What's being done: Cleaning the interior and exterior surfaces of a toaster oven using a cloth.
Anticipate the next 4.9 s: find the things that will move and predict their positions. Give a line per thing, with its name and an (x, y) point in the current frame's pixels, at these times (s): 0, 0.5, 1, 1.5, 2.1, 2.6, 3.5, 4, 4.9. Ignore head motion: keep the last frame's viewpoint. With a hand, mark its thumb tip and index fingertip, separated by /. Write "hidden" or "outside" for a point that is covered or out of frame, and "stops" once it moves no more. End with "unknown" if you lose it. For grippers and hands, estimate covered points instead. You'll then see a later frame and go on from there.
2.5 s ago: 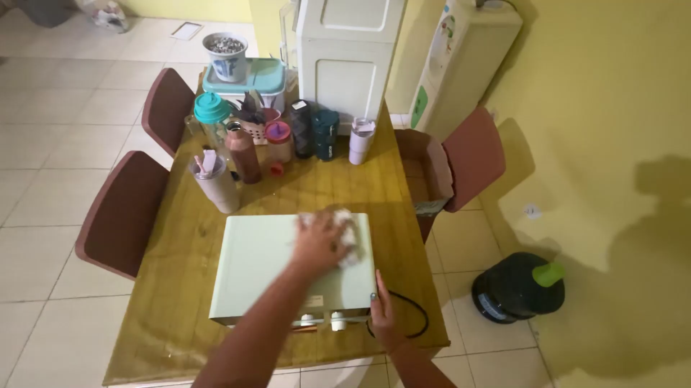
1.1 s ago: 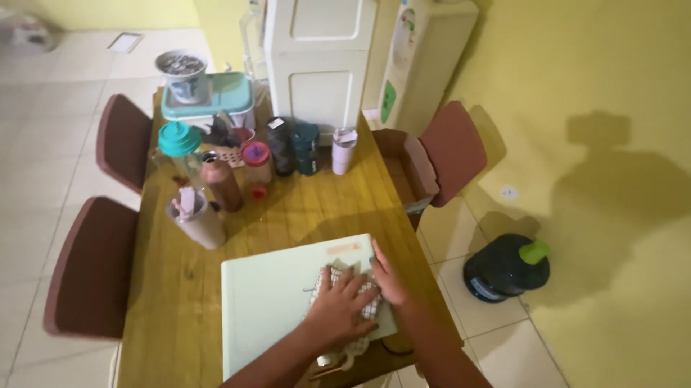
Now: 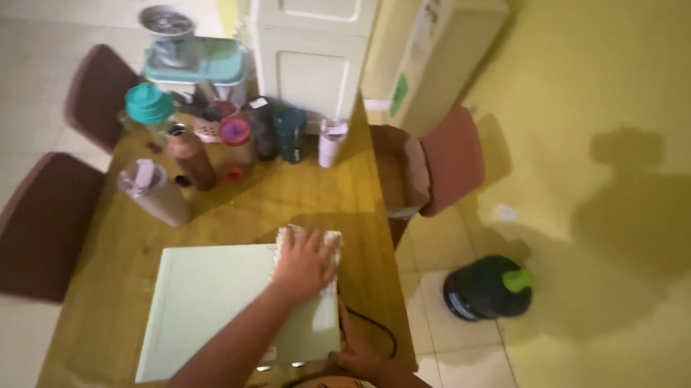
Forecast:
checkered cloth: (306, 251) (221, 258) (302, 319) (161, 313) (166, 273) (178, 280) (183, 263) (277, 271) (340, 284)
left hand: (337, 262)/(335, 232) (240, 257)/(225, 232) (326, 320)/(318, 290) (149, 298)/(162, 280) (157, 262)/(168, 239) (173, 258)/(205, 257) (181, 261)/(181, 237) (302, 285)/(294, 252) (374, 307)/(362, 260)
right hand: (332, 356)/(337, 303) (324, 303)/(334, 253) (312, 261)/(318, 224) (255, 321)/(258, 273) (198, 317)/(204, 271) (195, 313)/(201, 267) (209, 310)/(211, 271) (327, 252)/(326, 229) (347, 329)/(336, 287)

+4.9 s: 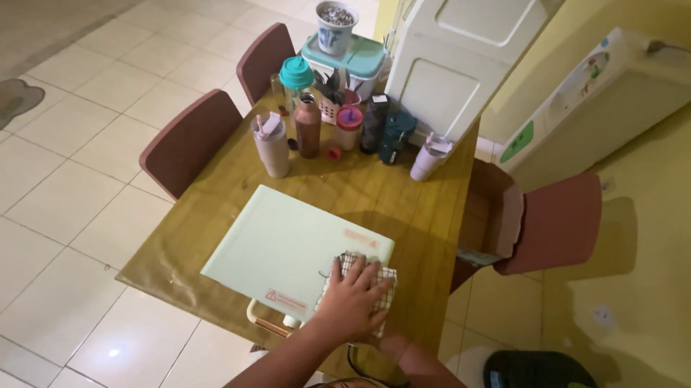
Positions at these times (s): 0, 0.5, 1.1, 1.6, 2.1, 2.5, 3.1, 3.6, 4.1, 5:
checkered cloth: (360, 288) (256, 261) (369, 291) (378, 282) (383, 275) (384, 275) (379, 262) (342, 279) (246, 202) (244, 218)
left hand: (382, 325)/(389, 275) (280, 266)/(267, 235) (364, 278)/(369, 266) (345, 272)/(345, 267) (337, 275)/(339, 269) (339, 271)/(342, 265) (330, 276)/(332, 267) (360, 304)/(372, 281) (287, 212)/(282, 189) (248, 207)/(270, 219)
right hand: (350, 337)/(357, 295) (369, 320)/(378, 289) (375, 303)/(392, 273) (375, 305)/(363, 301) (383, 279)/(372, 273) (388, 280)/(373, 270) (379, 262)/(384, 247) (363, 280)/(374, 250) (347, 287)/(361, 257) (307, 258)/(339, 231)

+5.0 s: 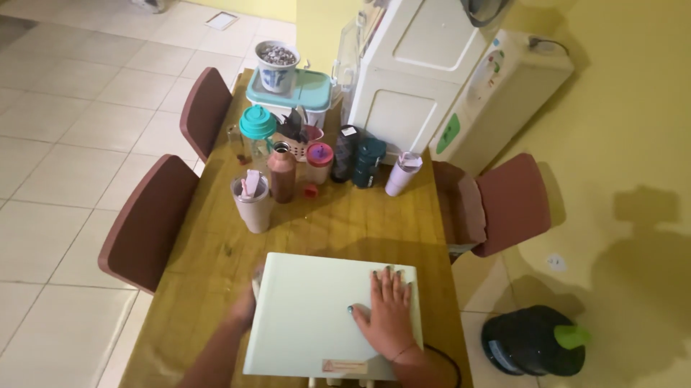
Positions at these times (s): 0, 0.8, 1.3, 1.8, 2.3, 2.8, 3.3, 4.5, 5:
checkered cloth: (257, 285) (253, 308) (255, 285) (247, 333) (246, 336) (317, 297) (374, 292) (331, 287) (339, 284)
large pale pink tumbler: (253, 204) (253, 204) (253, 204) (253, 204) (253, 204) (253, 204) (243, 204) (193, 344) (231, 331)
left hand: (258, 272)/(282, 276) (254, 292)/(277, 296) (252, 273)/(264, 259) (252, 305)/(262, 291) (250, 317)/(260, 305) (278, 271)/(277, 254) (255, 215)/(223, 191) (183, 354)/(174, 324) unknown
right hand: (354, 307)/(376, 270) (351, 307)/(371, 271) (352, 309)/(370, 271) (353, 311)/(372, 273) (352, 310)/(372, 272) (294, 343)/(299, 305) (351, 311)/(365, 283) (313, 316)/(315, 274) (319, 312)/(325, 270)

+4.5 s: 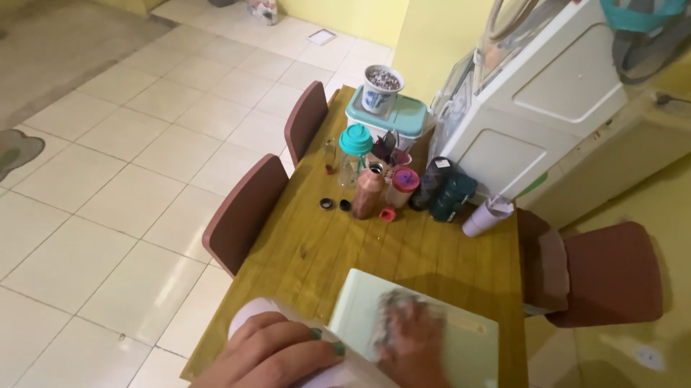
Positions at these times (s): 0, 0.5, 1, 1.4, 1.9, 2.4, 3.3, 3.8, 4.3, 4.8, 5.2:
checkered cloth: (406, 321) (413, 320) (442, 322) (392, 328) (444, 346) (367, 313) (455, 328) outside outside outside outside
large pale pink tumbler: (308, 356) (330, 347) (343, 342) (299, 235) (305, 230) (320, 222) stops
right hand: (381, 346)/(392, 303) (386, 342)/(402, 302) (424, 336)/(443, 304) (367, 354)/(376, 314) (419, 354)/(440, 324) (376, 341)/(397, 298) outside/(484, 372) outside/(502, 360) outside/(509, 360) outside/(508, 364) outside

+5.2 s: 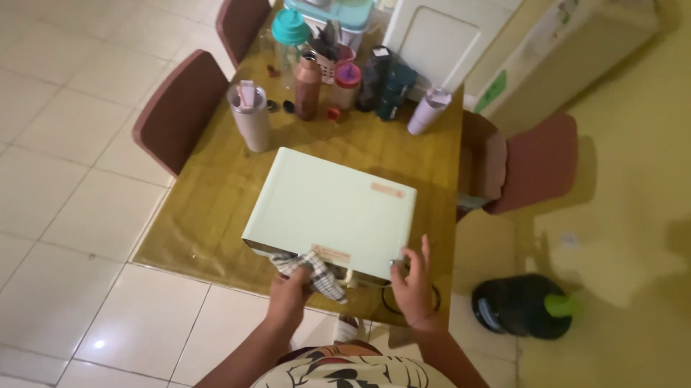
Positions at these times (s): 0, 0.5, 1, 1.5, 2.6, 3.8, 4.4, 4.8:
checkered cloth: (311, 272) (305, 285) (231, 332) (272, 283) (316, 286) (362, 307) (366, 302) (276, 277)
toaster oven glass door: (318, 268) (315, 272) (304, 305) (306, 307) (326, 304) stops
left hand: (308, 270)/(308, 265) (302, 282)/(299, 271) (227, 332)/(227, 325) (290, 310)/(292, 282) (335, 312)/(327, 284) (386, 337)/(383, 307) (380, 334)/(381, 300) (303, 296)/(288, 271)
right hand: (395, 265)/(407, 247) (354, 291)/(353, 294) (315, 341)/(314, 340) (336, 347)/(337, 340) (401, 294)/(395, 291) (407, 279)/(404, 278) (401, 290)/(393, 258) (404, 283)/(394, 258)

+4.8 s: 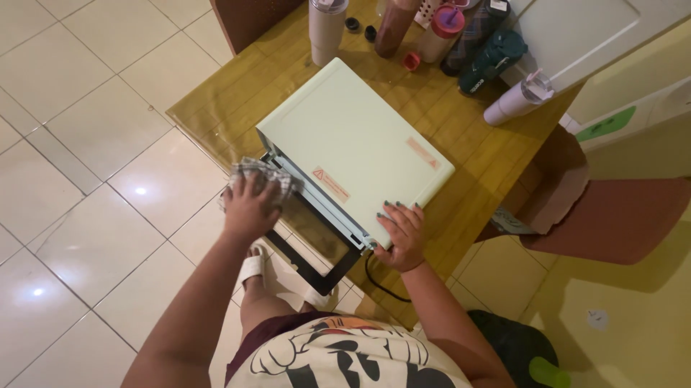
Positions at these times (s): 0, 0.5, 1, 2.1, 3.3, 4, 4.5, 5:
checkered cloth: (262, 181) (321, 227) (341, 234) (270, 167) (262, 173) (297, 204) (302, 217) (277, 195)
left hand: (279, 212)/(276, 181) (323, 258)/(337, 233) (344, 270)/(354, 240) (287, 191)/(286, 174) (291, 206)/(304, 193) (302, 223)/(308, 212) (313, 233)/(327, 219) (293, 215)/(299, 203)
right hand: (374, 244)/(380, 217) (374, 245)/(380, 216) (374, 244)/(381, 217) (374, 244)/(383, 219) (383, 231)/(380, 221) (385, 229)/(379, 222) (372, 234)/(377, 225) (362, 242)/(370, 226)

